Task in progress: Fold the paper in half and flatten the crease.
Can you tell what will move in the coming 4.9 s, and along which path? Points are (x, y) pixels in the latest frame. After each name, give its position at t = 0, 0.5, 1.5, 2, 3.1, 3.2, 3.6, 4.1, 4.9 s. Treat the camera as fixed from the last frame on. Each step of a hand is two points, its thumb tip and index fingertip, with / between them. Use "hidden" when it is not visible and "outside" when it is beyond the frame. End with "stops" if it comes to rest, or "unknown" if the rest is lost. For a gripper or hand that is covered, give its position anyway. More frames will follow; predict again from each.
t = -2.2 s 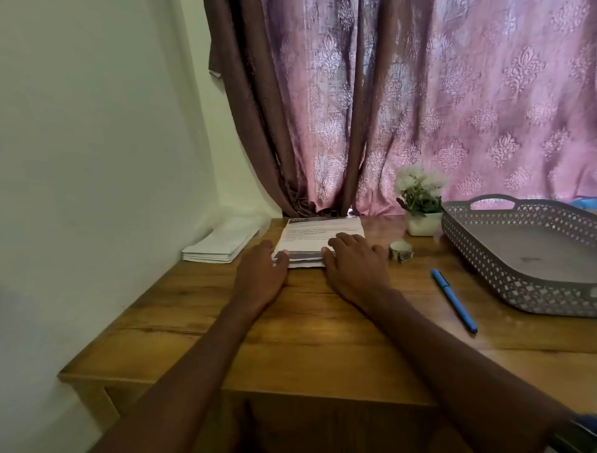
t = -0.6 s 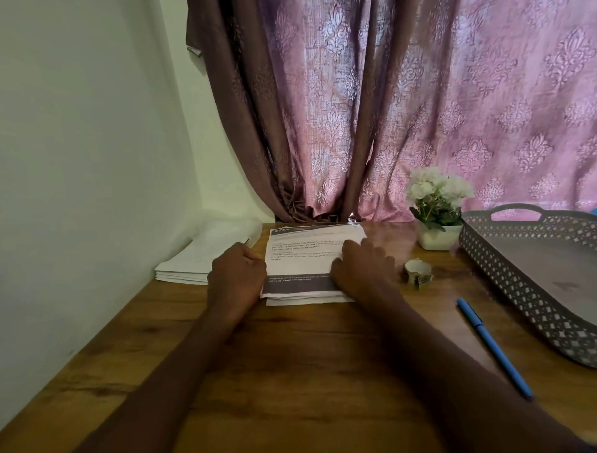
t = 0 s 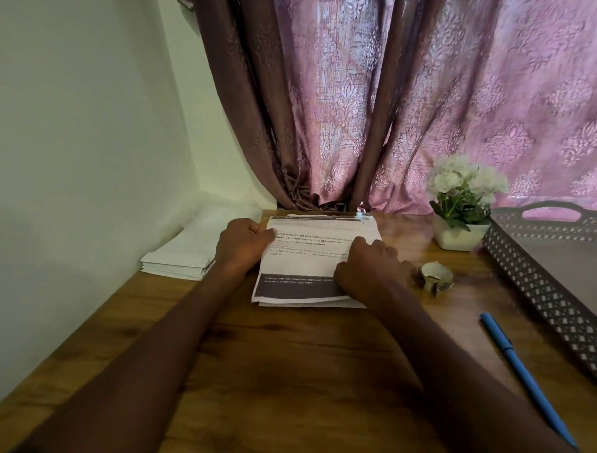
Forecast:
printed paper sheet with dark bands: (312, 256) (314, 252) (304, 277) (305, 274) (301, 276) (300, 282) (307, 280) (309, 275) (305, 257)
left hand: (276, 229)/(266, 239) (264, 214)/(264, 214) (265, 221)/(268, 219) (259, 220)/(262, 224) (258, 234)/(261, 224) (259, 229)/(260, 227) (260, 226)/(264, 218) (273, 235)/(263, 213) (257, 228)/(257, 220)
right hand: (347, 266)/(358, 257) (356, 205)/(358, 202) (349, 227)/(350, 224) (355, 228)/(354, 225) (359, 216)/(351, 222) (351, 230)/(349, 225) (350, 237)/(347, 225) (347, 238)/(354, 214) (357, 241)/(350, 221)

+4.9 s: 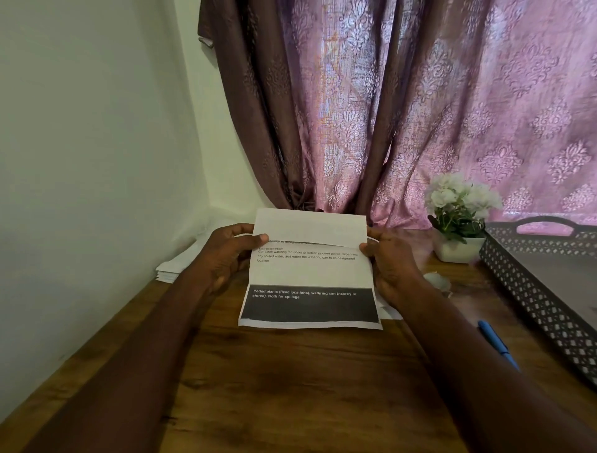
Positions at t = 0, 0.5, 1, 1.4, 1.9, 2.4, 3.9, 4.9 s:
printed paper sheet with dark bands: (311, 267) (306, 269) (312, 263) (309, 263) (309, 261) (308, 247) stops
left hand: (266, 239)/(265, 233) (267, 238)/(265, 228) (246, 219)/(262, 223) (259, 232)/(264, 222) (271, 234)/(269, 225) (277, 242)/(276, 234) (264, 235)/(269, 229) (265, 221)/(270, 212)
right hand: (359, 252)/(353, 233) (354, 252)/(356, 238) (357, 243)/(355, 237) (357, 243)/(357, 226) (344, 240)/(360, 226) (342, 244)/(352, 233) (360, 246)/(352, 238) (360, 252)/(350, 228)

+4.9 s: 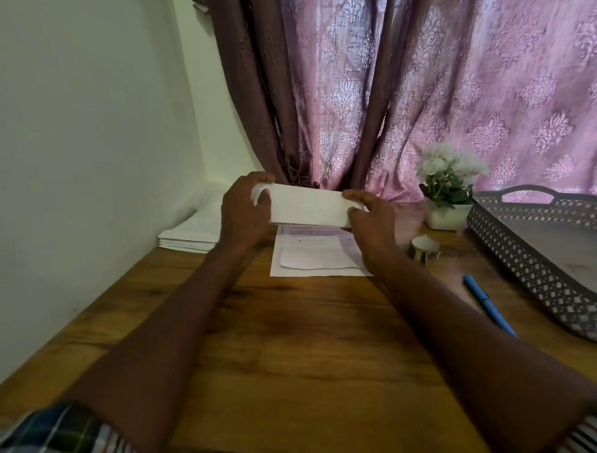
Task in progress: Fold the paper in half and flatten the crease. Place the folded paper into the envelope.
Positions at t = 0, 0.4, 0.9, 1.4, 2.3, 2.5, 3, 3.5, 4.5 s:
printed paper sheet with dark bands: (309, 205) (313, 234) (339, 341) (372, 325) (336, 356) (341, 350) (374, 330) stops
left hand: (264, 189)/(269, 180) (268, 213)/(264, 201) (323, 340)/(336, 299) (327, 353)/(338, 303) (281, 347)/(277, 303) (291, 330)/(295, 293) (259, 257)/(260, 252) (164, 245)/(160, 213) (141, 232)/(149, 214)
right hand: (355, 217)/(346, 196) (369, 233)/(353, 205) (376, 321)/(373, 300) (321, 338)/(323, 293) (374, 339)/(366, 280) (367, 345)/(355, 306) (384, 317)/(384, 289) (231, 247)/(226, 231) (221, 248)/(207, 227)

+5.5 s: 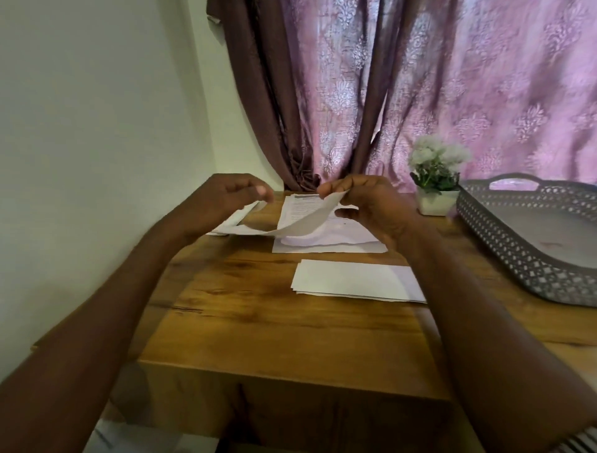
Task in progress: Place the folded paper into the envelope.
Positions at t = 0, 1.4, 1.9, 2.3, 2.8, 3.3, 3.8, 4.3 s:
printed paper sheet with dark bands: (362, 280) (354, 268) (330, 197) (322, 181) (335, 175) (337, 172) (336, 176) (327, 174)
white envelope with yellow strip: (285, 227) (243, 271) (257, 269) (262, 278) (266, 274) (267, 277) (266, 273) (264, 279)
left hand: (269, 188)/(279, 198) (265, 213)/(269, 212) (274, 212)/(273, 207) (282, 209)/(280, 198) (287, 210)/(284, 201) (292, 218)/(294, 210) (289, 214)/(291, 207) (295, 214)/(295, 208)
right hand: (343, 203)/(335, 199) (322, 256)/(337, 250) (327, 172)/(341, 167) (327, 194)/(349, 164) (340, 192)/(354, 181) (332, 189)/(353, 178) (329, 190)/(346, 178) (310, 198)/(319, 186)

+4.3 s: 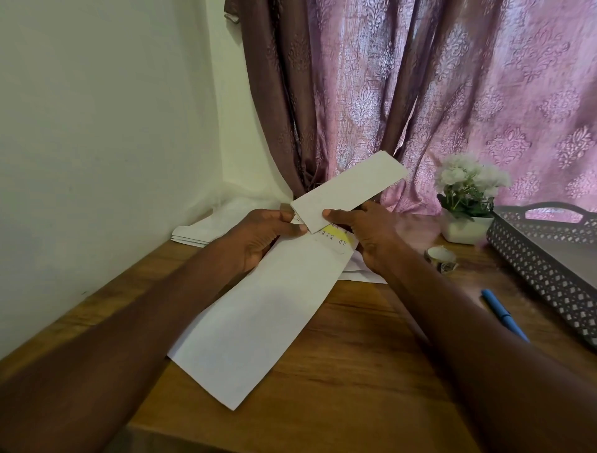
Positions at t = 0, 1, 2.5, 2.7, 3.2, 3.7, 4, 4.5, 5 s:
printed paper sheet with dark bands: (350, 190) (355, 186) (345, 191) (345, 201) (343, 198) (338, 208) (338, 213) stops
white envelope with yellow strip: (267, 304) (266, 303) (267, 297) (267, 297) (272, 291) stops
left hand: (307, 232)/(307, 225) (307, 235)/(305, 222) (302, 228)/(301, 219) (302, 227)/(301, 218) (300, 222)/(301, 226) (298, 224)/(298, 227) (298, 221)/(300, 225) (297, 219)/(298, 222) (297, 218)/(293, 226)
right hand: (326, 215)/(335, 202) (319, 222)/(332, 206) (330, 223)/(330, 215) (335, 222)/(336, 217) (333, 224)/(334, 214) (342, 219)/(343, 216) (357, 207)/(364, 200) (348, 213)/(351, 200) (360, 211)/(358, 205)

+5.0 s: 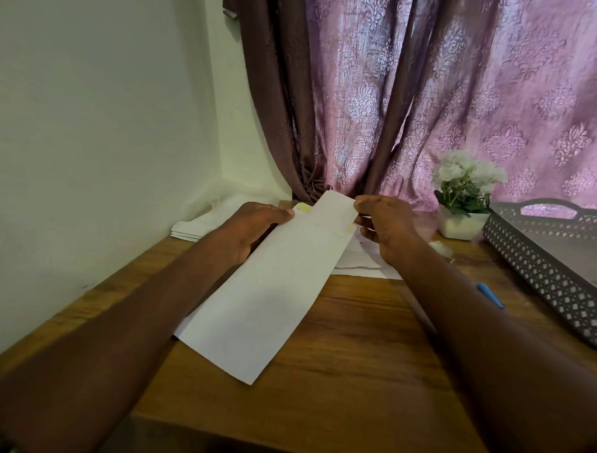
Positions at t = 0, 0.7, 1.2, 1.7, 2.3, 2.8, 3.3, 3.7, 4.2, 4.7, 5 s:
white envelope with yellow strip: (272, 286) (270, 283) (269, 286) (269, 288) (273, 283) (285, 285) (297, 286) (301, 286) (307, 288) stops
left hand: (295, 214)/(292, 221) (290, 213)/(286, 219) (293, 214)/(289, 220) (296, 213)/(292, 218) (284, 212)/(279, 216) (286, 215)/(281, 218) (286, 211)/(284, 215) (287, 216)/(287, 221) (290, 219)/(288, 218) (284, 206)/(288, 212) (286, 215)/(285, 210)
right hand: (358, 207)/(356, 201) (341, 185)/(329, 209) (334, 191)/(324, 222) (333, 193)/(333, 215) (328, 225)/(332, 218) (331, 226)/(331, 219) (329, 224)/(330, 218) (331, 224)/(330, 217) (332, 224)/(331, 215) (336, 220)/(328, 218) (332, 224)/(330, 210)

